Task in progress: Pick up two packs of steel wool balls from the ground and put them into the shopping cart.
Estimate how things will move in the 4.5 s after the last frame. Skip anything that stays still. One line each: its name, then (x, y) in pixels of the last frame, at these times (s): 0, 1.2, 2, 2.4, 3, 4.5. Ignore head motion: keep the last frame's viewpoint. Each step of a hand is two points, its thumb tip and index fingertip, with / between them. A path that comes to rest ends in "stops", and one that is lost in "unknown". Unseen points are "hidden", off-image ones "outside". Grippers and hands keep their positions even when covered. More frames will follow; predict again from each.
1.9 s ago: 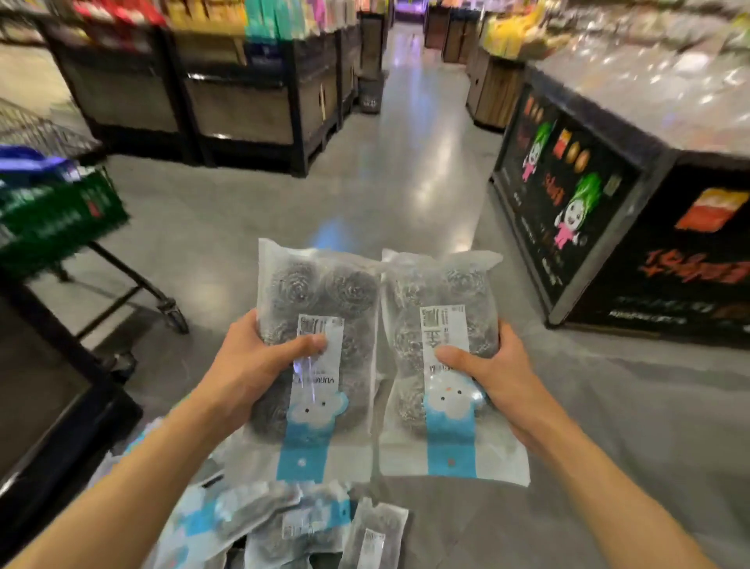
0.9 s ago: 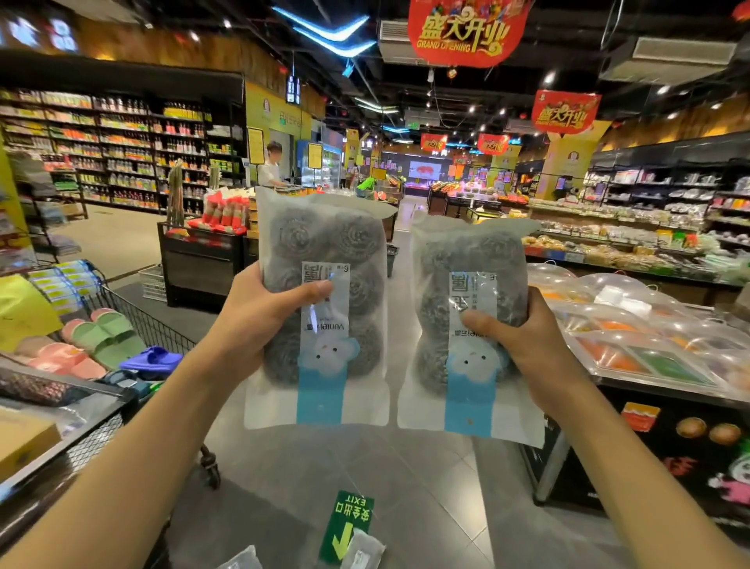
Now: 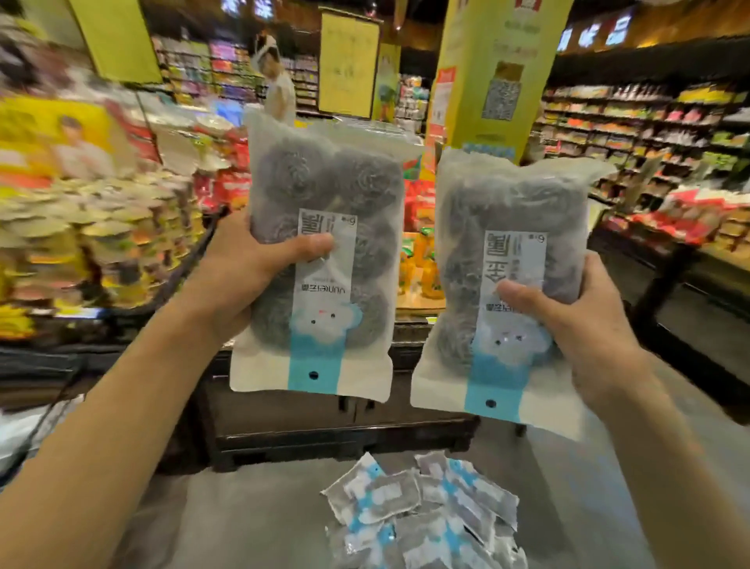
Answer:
steel wool pack with blue label: (322, 258) outside outside outside outside outside
steel wool pack with blue label: (510, 287) outside outside outside outside outside
left hand: (330, 244)/(325, 223) outside outside outside outside outside
right hand: (502, 290)/(533, 254) outside outside outside outside outside

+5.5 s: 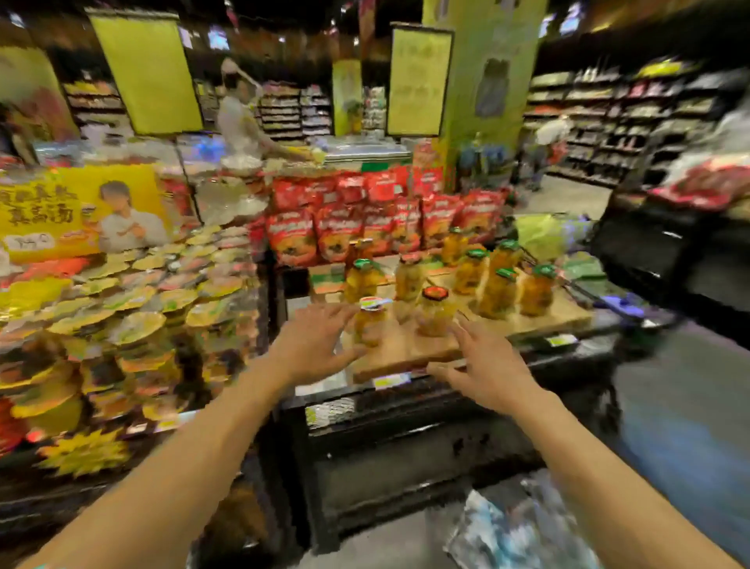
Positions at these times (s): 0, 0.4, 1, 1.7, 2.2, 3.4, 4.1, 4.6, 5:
left hand: (373, 347)/(358, 304) outside/(717, 350) outside outside outside outside outside outside outside
right hand: (423, 363)/(446, 316) outside outside outside outside outside outside outside outside

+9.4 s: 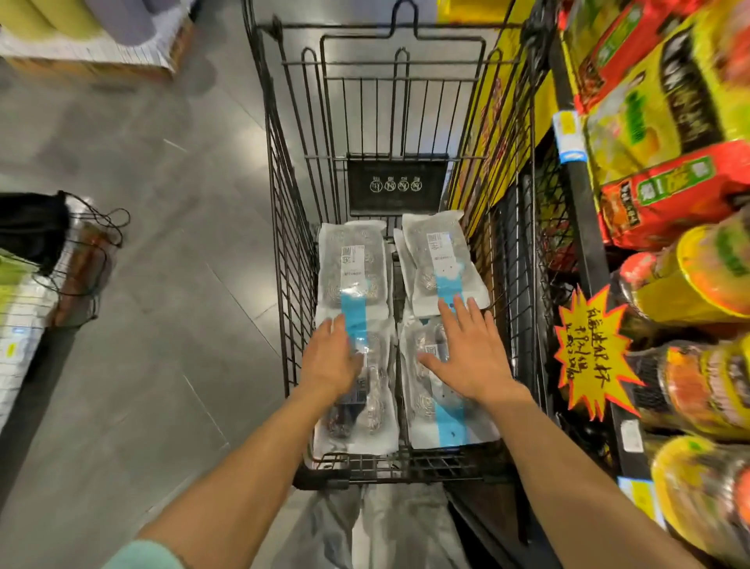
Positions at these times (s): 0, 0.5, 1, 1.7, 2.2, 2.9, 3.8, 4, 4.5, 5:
left hand: (360, 355)/(343, 316) (375, 235)/(395, 115) outside unknown
right hand: (416, 346)/(444, 294) (458, 272)/(575, 194) unknown

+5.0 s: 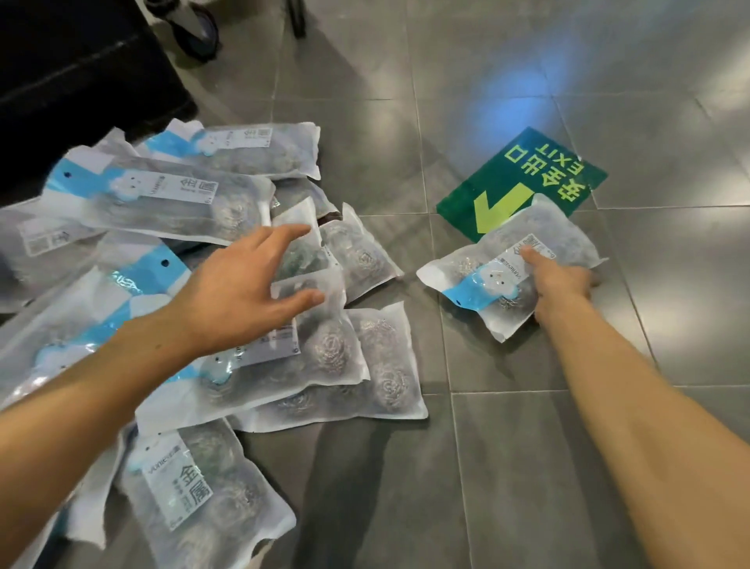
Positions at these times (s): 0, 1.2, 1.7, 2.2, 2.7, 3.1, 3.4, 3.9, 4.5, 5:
steel wool pack with blue label: (513, 267) (563, 265) hidden hidden hidden hidden hidden hidden hidden hidden
steel wool pack with blue label: (252, 352) (368, 280) hidden hidden hidden hidden hidden hidden hidden hidden
left hand: (328, 296)/(307, 230) (378, 250)/(369, 222) unknown
right hand: (505, 236)/(562, 267) (550, 251)/(593, 219) unknown

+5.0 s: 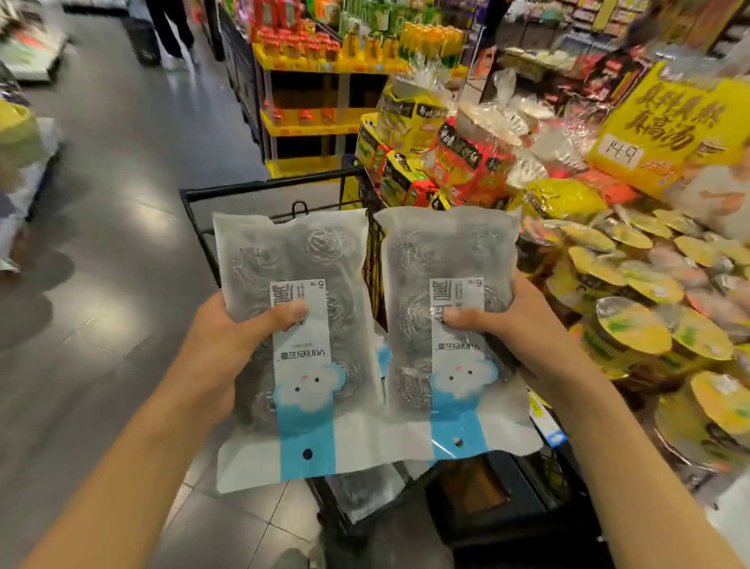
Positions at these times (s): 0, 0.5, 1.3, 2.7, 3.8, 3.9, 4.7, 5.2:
steel wool pack with blue label: (455, 333) (402, 289) (364, 338) (375, 333) hidden hidden hidden hidden
steel wool pack with blue label: (301, 347) (321, 325) (309, 381) (313, 358) hidden hidden hidden hidden
left hand: (302, 306)/(292, 285) (324, 293)/(311, 286) (316, 343)/(304, 341) (385, 292)/(373, 242) unknown
right hand: (447, 322)/(455, 274) (391, 286)/(399, 264) (357, 328)/(363, 297) (411, 311)/(437, 275) unknown

